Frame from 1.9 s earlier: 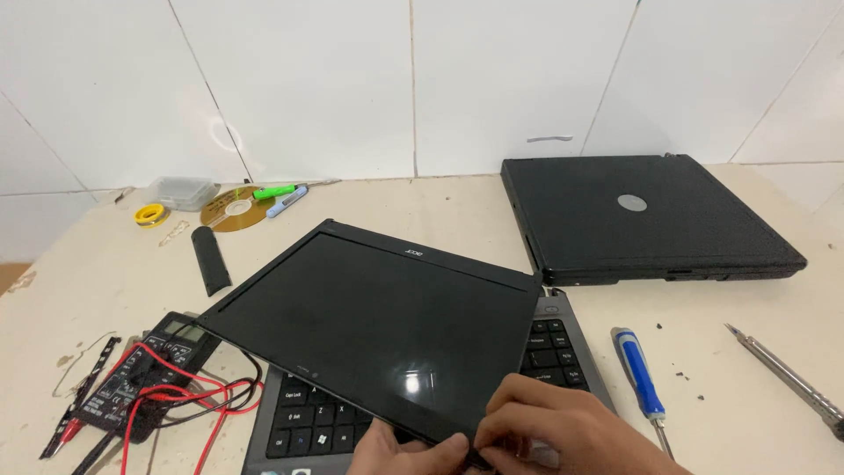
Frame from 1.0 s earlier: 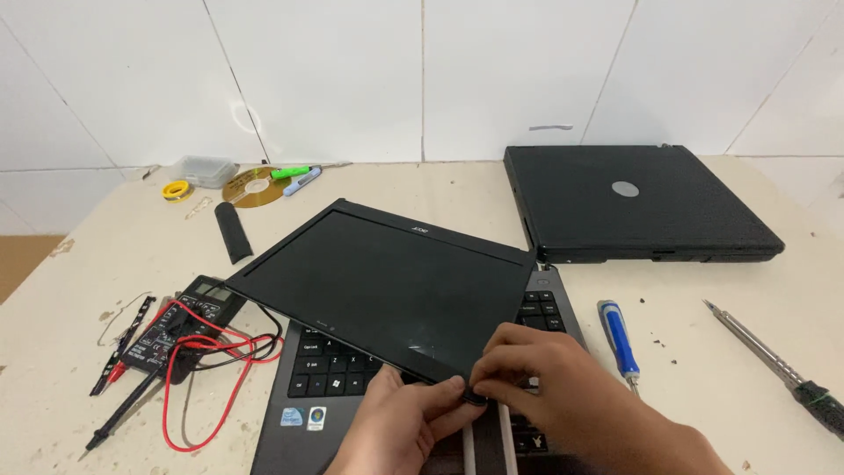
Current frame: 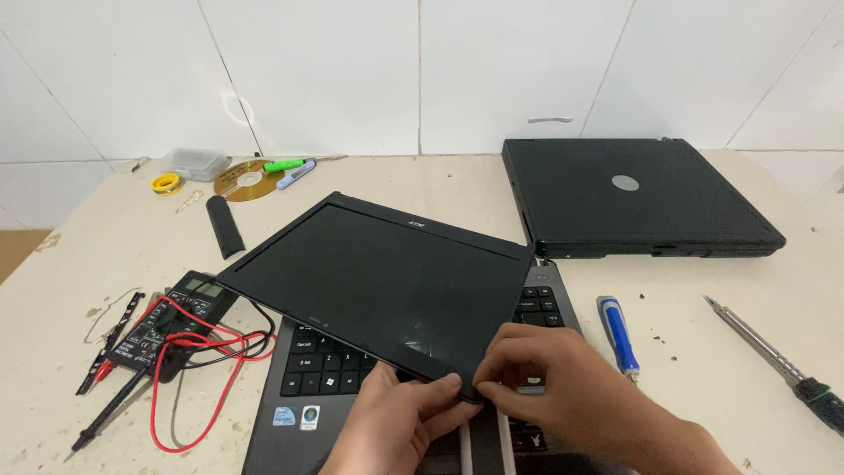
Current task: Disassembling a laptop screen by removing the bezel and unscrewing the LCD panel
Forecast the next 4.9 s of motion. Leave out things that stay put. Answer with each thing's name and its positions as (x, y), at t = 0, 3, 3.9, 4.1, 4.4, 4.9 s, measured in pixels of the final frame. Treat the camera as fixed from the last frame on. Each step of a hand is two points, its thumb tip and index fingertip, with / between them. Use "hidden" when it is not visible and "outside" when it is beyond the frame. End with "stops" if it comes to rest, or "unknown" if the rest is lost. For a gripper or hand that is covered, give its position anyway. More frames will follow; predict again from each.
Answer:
left hand: (455, 376)/(431, 362) (455, 368)/(427, 352) (456, 369)/(426, 337) (458, 367)/(424, 327) (462, 367)/(433, 341) (467, 381)/(415, 372)
right hand: (480, 389)/(485, 401) (464, 393)/(446, 389) (483, 357)/(473, 366) (489, 363)/(475, 365) (487, 373)/(462, 339) (473, 374)/(475, 383)

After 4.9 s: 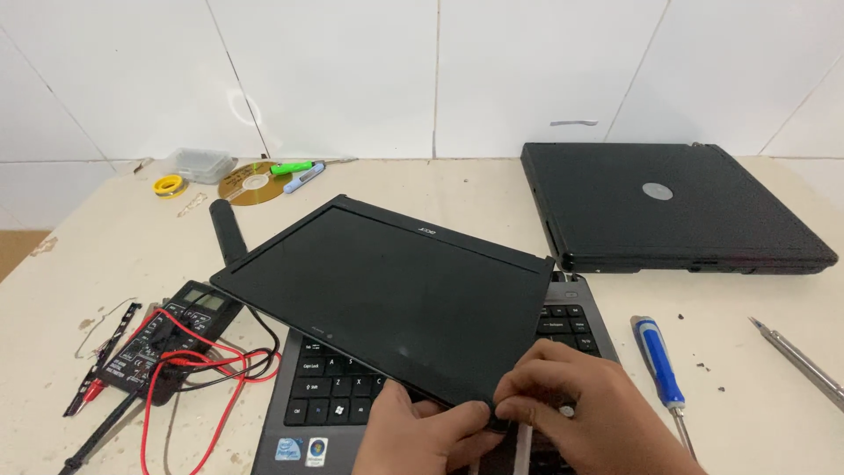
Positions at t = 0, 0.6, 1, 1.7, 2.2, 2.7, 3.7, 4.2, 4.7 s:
left hand: (494, 412)/(435, 399) (493, 401)/(434, 390) (498, 401)/(439, 390) (499, 407)/(439, 399) (496, 413)/(441, 399) (493, 399)/(441, 379) (510, 395)/(456, 369) (498, 394)/(451, 368) (504, 383)/(451, 353)
right hand: (501, 404)/(503, 415) (508, 405)/(507, 414) (506, 409)/(504, 419) (501, 403)/(499, 394) (495, 410)/(498, 384) (499, 397)/(498, 371) (521, 373)/(517, 348) (592, 352)/(582, 332) (589, 362)/(579, 347)

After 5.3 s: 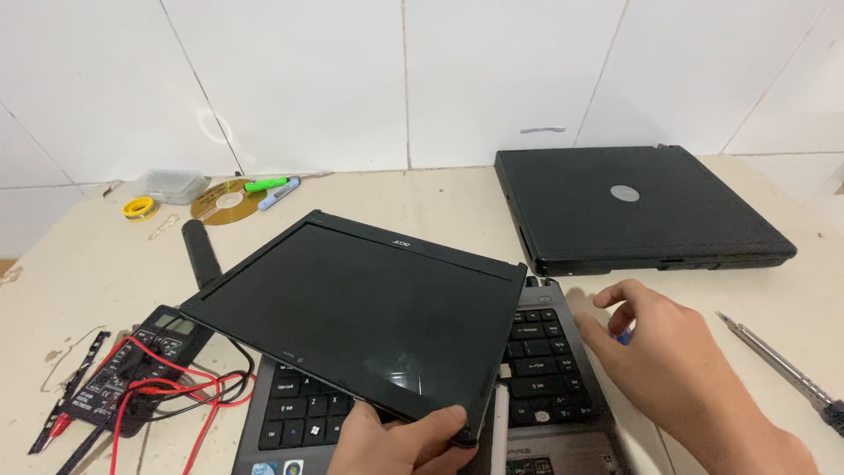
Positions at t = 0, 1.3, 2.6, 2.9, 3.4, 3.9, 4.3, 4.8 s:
blue and grey screwdriver: (636, 377) (636, 377) (636, 377) (636, 377) (648, 379) (580, 295) (553, 293) (534, 299)
left hand: (471, 400)/(423, 370) (469, 407)/(424, 369) (457, 414)/(429, 391) (462, 425)/(421, 395) (460, 418)/(418, 391) (441, 401)/(418, 379) (440, 400)/(415, 378) (457, 397)/(425, 374)
right hand: (510, 372)/(498, 357) (480, 437)/(466, 429) (482, 420)/(474, 428) (569, 347)/(594, 336) (622, 349)/(647, 357) (579, 276)/(599, 276) (540, 272)/(559, 266) (534, 261)/(546, 243)

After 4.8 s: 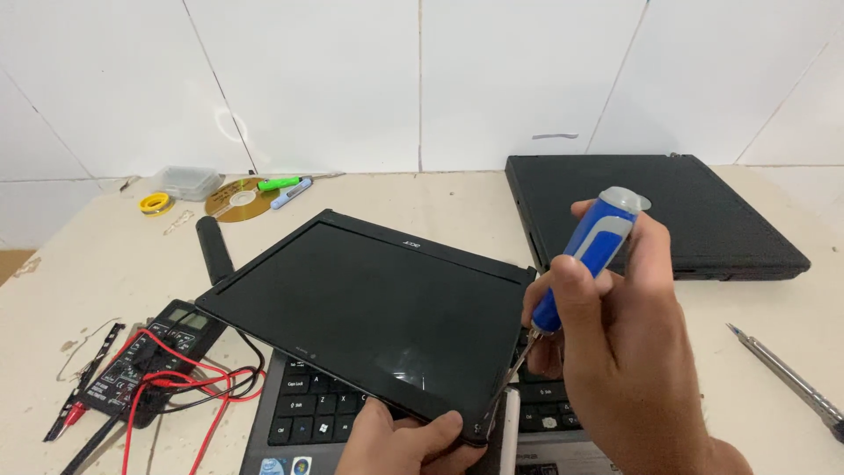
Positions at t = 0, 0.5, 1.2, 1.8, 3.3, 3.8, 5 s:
blue and grey screwdriver: (554, 306) (555, 306) (536, 335) (560, 296) (546, 303) (541, 300) (553, 323)
left hand: (466, 401)/(434, 377) (465, 413)/(429, 387) (466, 422)/(421, 380) (471, 415)/(424, 375) (468, 417)/(420, 382) (469, 418)/(423, 383) (475, 409)/(422, 382)
right hand: (549, 268)/(561, 250) (562, 250)/(569, 220) (528, 301)/(545, 239) (506, 274)/(525, 189) (555, 253)/(559, 171) (528, 279)/(559, 188) (481, 311)/(542, 209)

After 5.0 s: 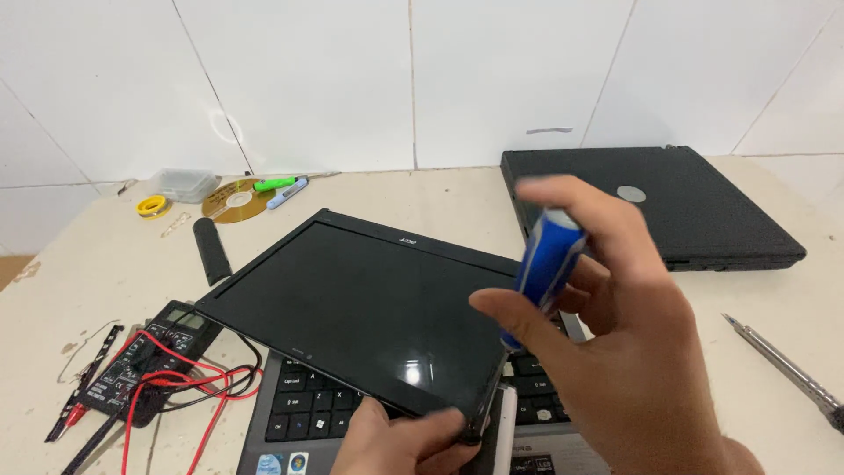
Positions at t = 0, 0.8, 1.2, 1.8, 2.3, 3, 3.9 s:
blue and grey screwdriver: (524, 315) (539, 315) (529, 326) (506, 324) (508, 322) (505, 329) (506, 334)
left hand: (470, 405)/(418, 379) (465, 416)/(422, 399) (463, 416)/(424, 398) (474, 423)/(423, 413) (472, 424)/(423, 411) (470, 425)/(429, 401) (472, 427)/(432, 397)
right hand: (470, 307)/(529, 203) (458, 331)/(520, 232) (476, 316)/(532, 229) (458, 326)/(523, 233) (454, 332)/(510, 237) (459, 336)/(502, 246) (457, 347)/(490, 210)

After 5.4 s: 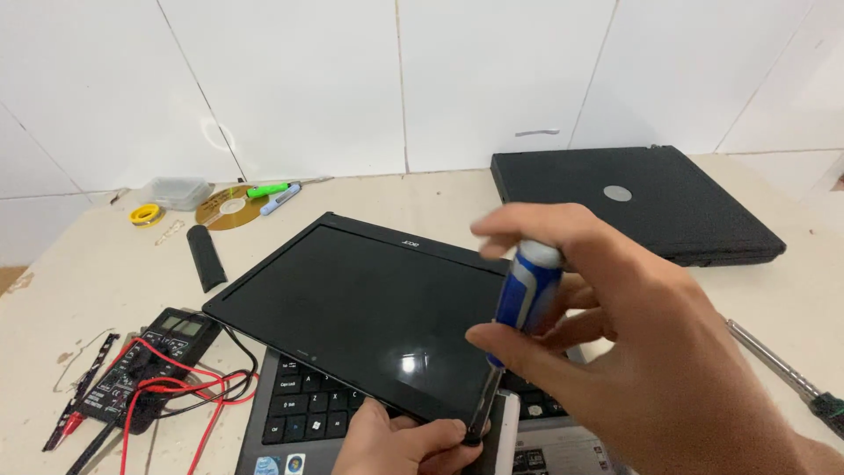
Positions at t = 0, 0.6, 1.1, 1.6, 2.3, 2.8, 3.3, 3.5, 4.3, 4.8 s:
black Acer laptop screen with bezel: (377, 314) (374, 314) (374, 315) (374, 313) (377, 313) (375, 313) (377, 312) (375, 313) (375, 307) (359, 315)
blue and grey screwdriver: (508, 332) (502, 331) (491, 349) (494, 349) (499, 336) (523, 320) (552, 309) (546, 310) (519, 308) (460, 332)
left hand: (465, 404)/(427, 382) (466, 409)/(427, 388) (463, 401)/(420, 382) (467, 395)/(421, 373) (463, 406)/(421, 374) (454, 417)/(417, 379) (453, 416)/(415, 373) (458, 415)/(419, 367) (456, 420)/(428, 376) (454, 420)/(453, 392)
right hand: (483, 360)/(501, 251) (472, 368)/(461, 249) (484, 363)/(445, 233) (520, 334)/(473, 207) (510, 301)/(495, 204) (489, 289)/(489, 226) (498, 251)/(506, 211) (503, 253)/(509, 224) (545, 228)/(509, 193) (430, 275)/(434, 298)

